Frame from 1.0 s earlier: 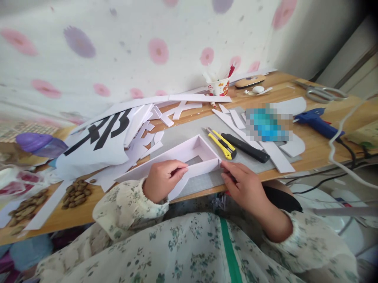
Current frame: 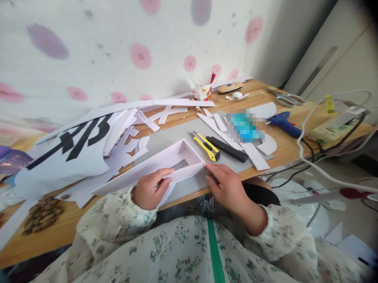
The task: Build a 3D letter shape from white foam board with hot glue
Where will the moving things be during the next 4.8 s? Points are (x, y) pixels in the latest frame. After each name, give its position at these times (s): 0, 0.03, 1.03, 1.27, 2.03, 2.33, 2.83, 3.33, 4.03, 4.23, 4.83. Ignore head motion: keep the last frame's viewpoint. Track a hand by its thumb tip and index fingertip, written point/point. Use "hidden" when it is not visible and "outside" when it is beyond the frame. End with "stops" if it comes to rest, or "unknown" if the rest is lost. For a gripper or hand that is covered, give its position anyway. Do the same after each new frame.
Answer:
white foam board letter: (170, 164) (170, 164) (168, 164) (169, 164) (169, 162) (174, 162) (177, 156) (179, 154) stops
black utility knife: (227, 149) (227, 149) (218, 145) (218, 139) (198, 145) (216, 150) (223, 159) (239, 165) (240, 177) stops
left hand: (170, 178)/(173, 172) (170, 178)/(173, 172) (171, 180)/(174, 170) (171, 181)/(175, 169) (169, 181)/(179, 168) (180, 179)/(185, 170) (175, 165)/(178, 164) (174, 160)/(175, 161) (173, 160)/(175, 159) (174, 160)/(176, 157) (174, 161)/(178, 151)
right hand: (210, 177)/(202, 165) (210, 176)/(202, 165) (224, 150)/(218, 143) (220, 147)/(216, 132) (192, 155)/(192, 143) (207, 159)/(203, 143) (206, 159)/(211, 152) (228, 176)/(230, 149) (236, 181)/(240, 177) (235, 179)/(240, 177) (234, 179)/(240, 178)

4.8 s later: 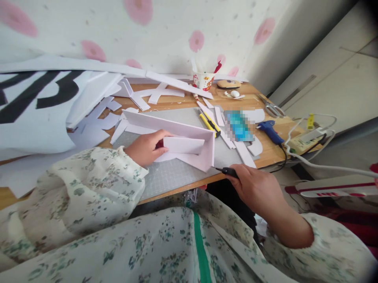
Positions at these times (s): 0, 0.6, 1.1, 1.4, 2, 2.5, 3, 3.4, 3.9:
white foam board letter: (174, 140) (173, 133) (173, 133) stops
left hand: (166, 149)/(171, 139) (200, 153)/(220, 155) stops
right hand: (227, 175)/(232, 174) (227, 173)/(232, 174) (224, 175)/(231, 177) (223, 176)/(232, 178) (230, 175)/(236, 177) (230, 173)/(239, 176) (226, 177)/(235, 180) (229, 172)/(239, 176) (227, 173)/(237, 177)

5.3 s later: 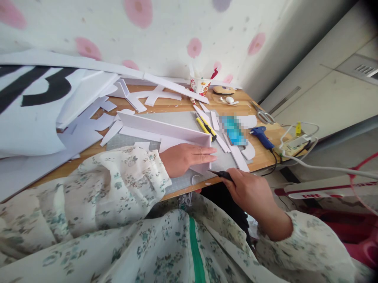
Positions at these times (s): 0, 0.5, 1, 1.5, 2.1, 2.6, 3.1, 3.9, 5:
black utility knife: (224, 175) (223, 178) (224, 176) (222, 178) (220, 179) (218, 187) (215, 179) (222, 177) (222, 175)
left hand: (196, 159)/(217, 160) (195, 160)/(218, 161) (195, 159)/(217, 161) (195, 159)/(217, 160) (194, 159)/(217, 160) (194, 160)/(217, 160) (193, 158)/(218, 160) (187, 158)/(218, 158) (187, 159)/(217, 158)
right hand: (223, 178)/(231, 181) (221, 180)/(228, 183) (221, 179)/(230, 183) (220, 181)/(229, 184) (220, 183)/(228, 185) (219, 189)/(225, 192) (217, 185)/(218, 172) (226, 180)/(224, 168) (225, 179)/(224, 167)

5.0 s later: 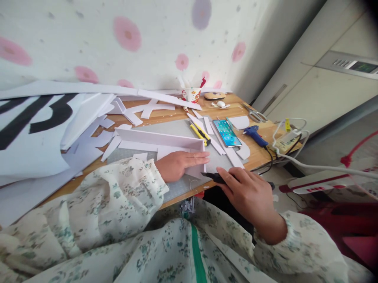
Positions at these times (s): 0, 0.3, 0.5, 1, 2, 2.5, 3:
white foam board letter: (164, 146) (163, 146) (164, 146) (165, 147) (161, 160) (169, 153) (169, 152)
black utility knife: (218, 178) (219, 178) (231, 168) (219, 177) (254, 196) (227, 201) (234, 187)
left hand: (184, 165)/(211, 161) (184, 165)/(212, 161) (186, 164)/(211, 162) (183, 165)/(211, 161) (198, 228)/(210, 203) (164, 161)/(168, 150) (162, 163)/(163, 150)
right hand: (222, 181)/(219, 169) (221, 181)/(219, 170) (230, 173)/(232, 159) (222, 181)/(220, 170) (249, 200)/(250, 181) (226, 208)/(224, 189) (231, 193)/(228, 177)

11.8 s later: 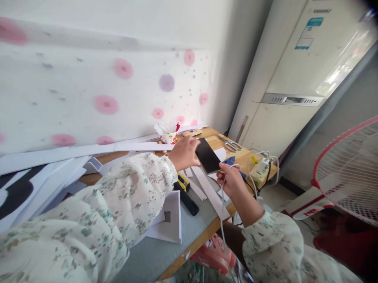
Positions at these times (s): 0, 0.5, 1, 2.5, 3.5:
smartphone: (207, 156) (203, 144) hidden (215, 170) (190, 159)
white charging cable: (222, 216) (216, 213) hidden (234, 248) (212, 175)
left hand: (206, 168)/(205, 153) (210, 167)/(204, 169) (203, 169)/(197, 168) (194, 151)/(227, 164) (176, 147)/(195, 147)
right hand: (217, 163)/(222, 168) (211, 158)/(213, 162) unknown

